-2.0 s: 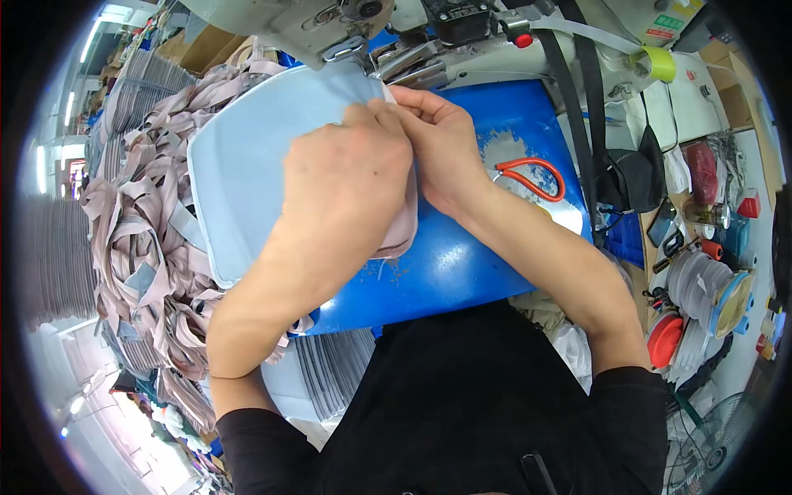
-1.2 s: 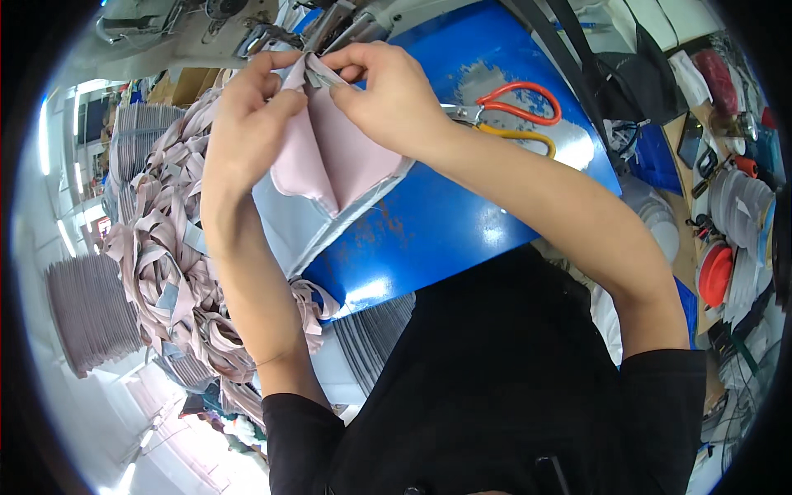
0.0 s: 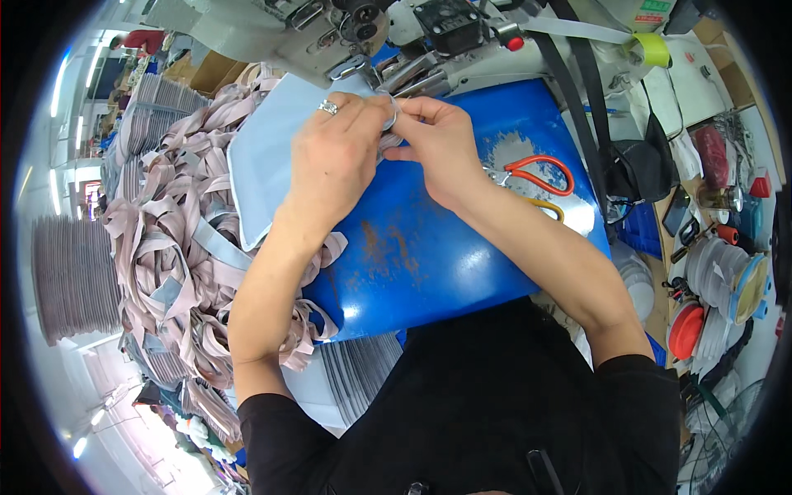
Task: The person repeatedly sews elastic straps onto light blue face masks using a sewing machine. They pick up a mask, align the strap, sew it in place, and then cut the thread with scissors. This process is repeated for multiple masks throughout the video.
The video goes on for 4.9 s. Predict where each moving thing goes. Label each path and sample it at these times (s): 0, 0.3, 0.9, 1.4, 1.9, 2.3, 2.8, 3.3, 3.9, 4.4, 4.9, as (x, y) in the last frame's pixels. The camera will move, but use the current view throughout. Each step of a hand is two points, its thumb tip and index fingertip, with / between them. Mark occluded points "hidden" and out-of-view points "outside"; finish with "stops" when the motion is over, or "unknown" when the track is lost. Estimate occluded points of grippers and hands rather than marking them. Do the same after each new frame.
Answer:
light blue fabric pouch: (285, 148) (337, 132) (300, 152) (257, 174) (353, 218) (376, 205) (354, 196) (327, 190) (336, 200) (304, 156) (291, 149)
left hand: (373, 129)/(386, 113) (338, 151)/(350, 96) (331, 151)/(372, 118) (358, 122)/(354, 110) (395, 125)/(388, 119) (315, 176)/(281, 158) (281, 203)/(278, 183) (272, 195)/(265, 174) (297, 233)/(279, 204) (253, 173)/(244, 151) (267, 177)/(256, 153)
right hand: (386, 119)/(380, 113) (381, 110)/(382, 107) (391, 128)/(385, 111) (383, 105)/(386, 107) (394, 108)/(387, 109) (412, 158)/(411, 144) (402, 119)/(382, 117) (517, 41)/(488, 57) (405, 120)/(384, 109) (412, 118)/(393, 108) unknown

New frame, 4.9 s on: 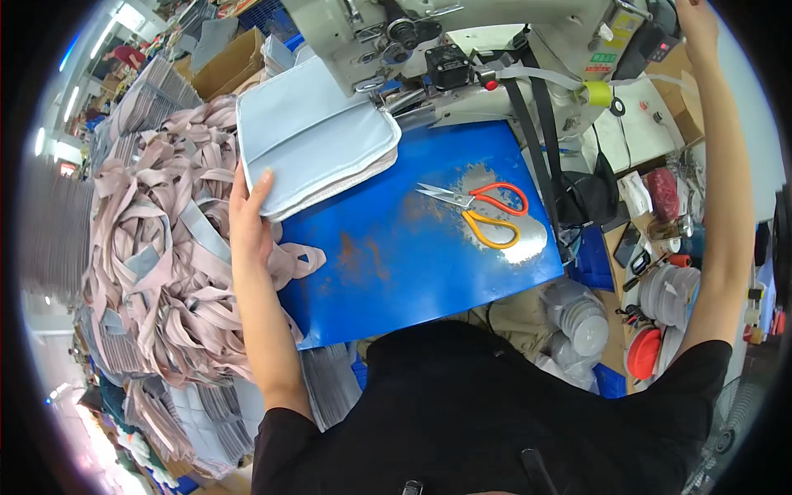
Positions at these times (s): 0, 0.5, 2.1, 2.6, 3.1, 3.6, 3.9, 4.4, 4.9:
light blue fabric pouch: (312, 139) (316, 168) (331, 38) (282, 63) stops
red and yellow handled scissors: (476, 208) (476, 208) (455, 190) (448, 191) (436, 195) (444, 197) stops
pink fabric strap loop: hidden hidden hidden (86, 194) (82, 244) (213, 201) (225, 103) (295, 246) (365, 181)
left hand: (269, 170)/(260, 150) (282, 220)/(269, 202) (299, 46)/(291, 27) (65, 204)/(69, 204) unknown

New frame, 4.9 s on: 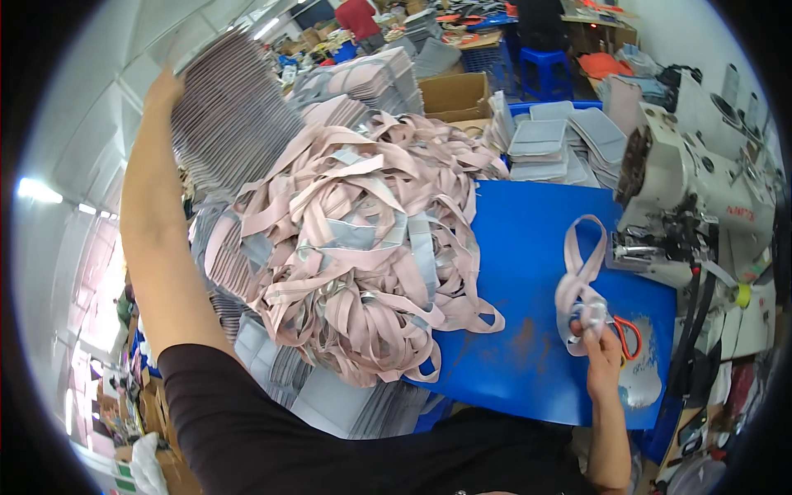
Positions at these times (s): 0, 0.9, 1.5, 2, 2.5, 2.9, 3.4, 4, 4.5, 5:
pink fabric strap loop: (580, 291) (584, 345) (584, 316) (570, 365) (578, 332) (563, 323) (566, 319) (562, 325) (582, 298) hidden
light blue panel with mesh pocket: hidden (514, 342) (548, 379) (530, 303) (534, 404) (537, 386) (551, 369) (544, 368) (557, 352) (570, 306)
left hand: (180, 74)/(172, 72) (447, 353)/(476, 354) (561, 326)/(556, 311) (444, 256)/(444, 265) (539, 372)/(556, 349) (543, 322)/(536, 302) (540, 308)/(532, 292) (539, 301)/(528, 291) (569, 267)/(558, 257) (595, 214)/(599, 204)
right hand: (584, 336)/(576, 330) (591, 317)/(573, 311) (569, 345)/(567, 328) (573, 338)/(562, 320) (519, 366)/(518, 360) (556, 360)/(558, 353) (576, 358)/(587, 360) (571, 360)/(571, 356) (586, 342)/(582, 338) (610, 283)/(601, 284)

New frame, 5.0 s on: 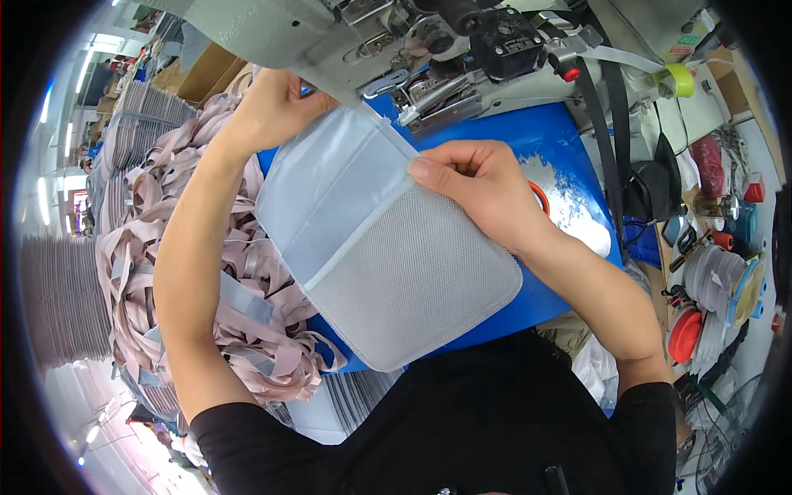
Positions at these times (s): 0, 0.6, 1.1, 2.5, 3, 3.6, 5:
pink fabric strap loop: hidden hidden hidden (422, 202) (454, 213) (441, 202) (414, 185)
light blue panel with mesh pocket: (381, 238) (386, 211) (359, 200) (298, 113) (341, 212) (372, 202) (302, 148)
left hand: (343, 95)/(344, 76) (336, 86)/(345, 58) (415, 299)/(419, 232) (302, 177)/(364, 134) (417, 171)/(409, 158) (354, 285)/(401, 233) (316, 175)/(372, 125)
right hand: (415, 173)/(410, 177) (427, 127)/(422, 132) (432, 138)/(420, 129) (414, 147)/(398, 139) (423, 160)/(406, 145) (468, 237)/(454, 222) (407, 144)/(394, 140)

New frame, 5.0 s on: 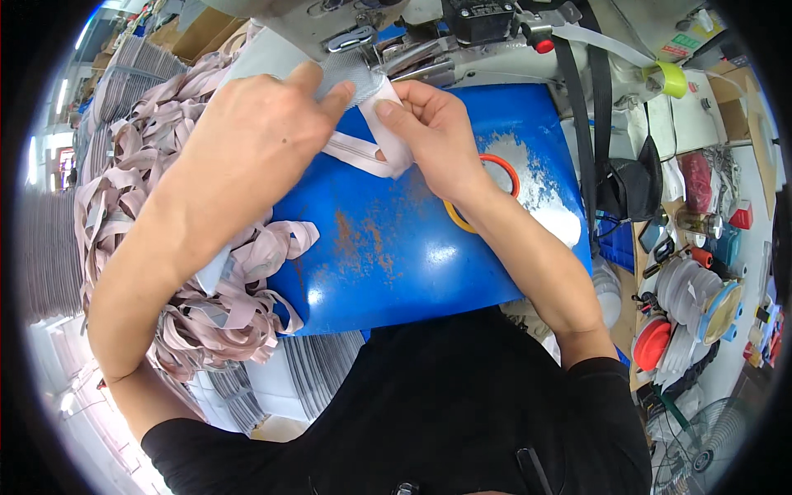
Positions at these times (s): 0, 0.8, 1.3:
pink fabric strap loop: (381, 146) (403, 139) (400, 217)
light blue panel with mesh pocket: (275, 99) (361, 185) (326, 135)
left hand: (283, 125)/(344, 81) (369, 279)/(405, 239) (319, 226)/(386, 175)
right hand: (379, 105)/(367, 101) (395, 135)/(377, 120) (405, 137)/(385, 123)

